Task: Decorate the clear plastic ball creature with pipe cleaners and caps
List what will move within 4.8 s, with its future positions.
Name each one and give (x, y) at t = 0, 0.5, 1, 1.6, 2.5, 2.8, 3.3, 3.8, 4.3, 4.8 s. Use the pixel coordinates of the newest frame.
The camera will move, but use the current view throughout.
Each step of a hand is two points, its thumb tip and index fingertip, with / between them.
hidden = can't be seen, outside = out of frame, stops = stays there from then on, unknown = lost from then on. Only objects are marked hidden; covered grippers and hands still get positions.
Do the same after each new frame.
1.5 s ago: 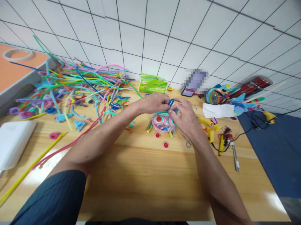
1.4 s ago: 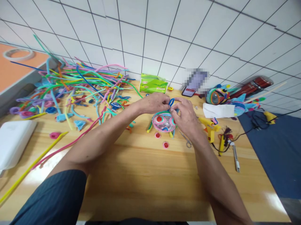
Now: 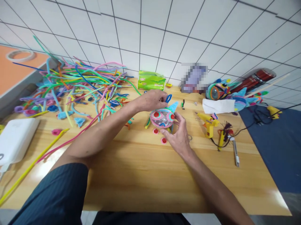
left hand: (165, 105)/(161, 106) (164, 104)/(161, 106) (166, 104)/(163, 106) (168, 104)/(162, 104) (145, 89)/(144, 92) (156, 147)/(167, 149) (172, 195)/(175, 170) (164, 175)/(175, 163) (161, 151)/(168, 147) (161, 150)/(167, 150)
right hand: (160, 128)/(175, 112) (162, 130)/(175, 115) (161, 131)/(172, 115) (161, 129)/(171, 115) (171, 124)/(184, 111) (154, 139)/(151, 130) unknown

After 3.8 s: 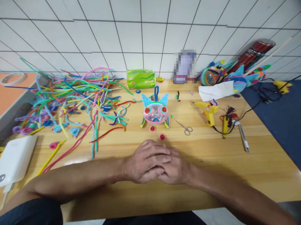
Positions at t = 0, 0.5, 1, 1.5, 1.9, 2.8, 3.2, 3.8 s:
left hand: (163, 173)/(172, 158) (158, 148)/(164, 142) (158, 147)/(164, 146) (160, 151)/(164, 152) stops
right hand: (150, 166)/(151, 161) (170, 106)/(168, 105) (202, 89)/(203, 97) (277, 129)/(259, 127) (173, 102)/(177, 105) (166, 100)/(170, 104) (173, 100)/(173, 104) (166, 98)/(170, 101)

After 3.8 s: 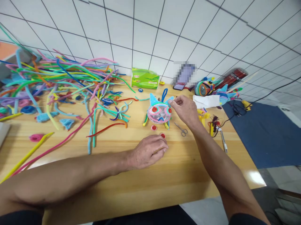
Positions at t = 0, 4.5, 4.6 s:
left hand: (165, 149)/(168, 152) (164, 160)/(168, 143) (159, 139)/(159, 124)
right hand: (170, 101)/(174, 104) (158, 160)/(162, 165) (167, 149)/(168, 154)

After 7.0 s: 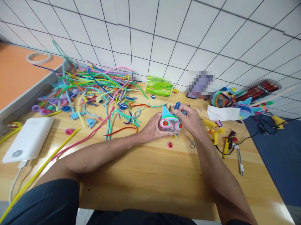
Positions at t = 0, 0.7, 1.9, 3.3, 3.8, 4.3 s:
clear plastic ball creature with blue ears: (170, 124) (169, 123) (173, 118) (171, 123) stops
left hand: (174, 134)/(168, 117) (173, 135)/(166, 112) (173, 132)/(165, 112) (178, 142)/(175, 121) (170, 179)/(168, 168) (172, 166)/(169, 166)
right hand: (174, 110)/(176, 115) (181, 124)/(179, 119) (170, 131)/(177, 118) (185, 152)/(180, 154) (155, 181)/(148, 183) (149, 173)/(145, 177)

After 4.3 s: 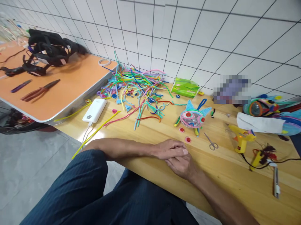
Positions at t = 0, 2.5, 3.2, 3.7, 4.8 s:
short red pipe cleaner: (149, 117) (149, 117) (149, 118) (168, 137) (171, 116)
left hand: (189, 153)/(186, 155) (184, 172)/(188, 174) (143, 117)/(142, 119) (164, 136)/(162, 136) (164, 119)/(163, 121)
right hand: (167, 155)/(162, 158) (162, 156)/(164, 157) (162, 155)/(163, 156) (174, 147)/(173, 138) (169, 135)/(168, 138)

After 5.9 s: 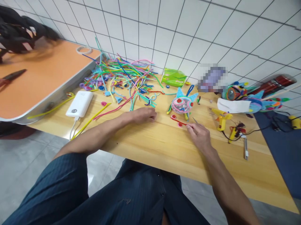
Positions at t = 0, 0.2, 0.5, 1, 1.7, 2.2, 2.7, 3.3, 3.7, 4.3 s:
short red pipe cleaner: (180, 122) (176, 124) (176, 125) (168, 127) stops
folded teal pipe cleaner: (144, 99) (144, 99) (144, 99) (144, 99) (144, 99) (144, 99) (137, 102) (126, 70) (146, 74) (162, 100)
left hand: (152, 119)/(152, 121) (152, 109)/(153, 110) (149, 99)/(149, 99) unknown
right hand: (187, 126)/(184, 126) (184, 127)/(180, 127) (184, 128)/(181, 128) (177, 130)/(176, 126) (175, 129)/(175, 125) (177, 131)/(174, 127) (181, 132)/(178, 130) (188, 126)/(185, 126) (184, 126)/(182, 125) (185, 128)/(182, 127)

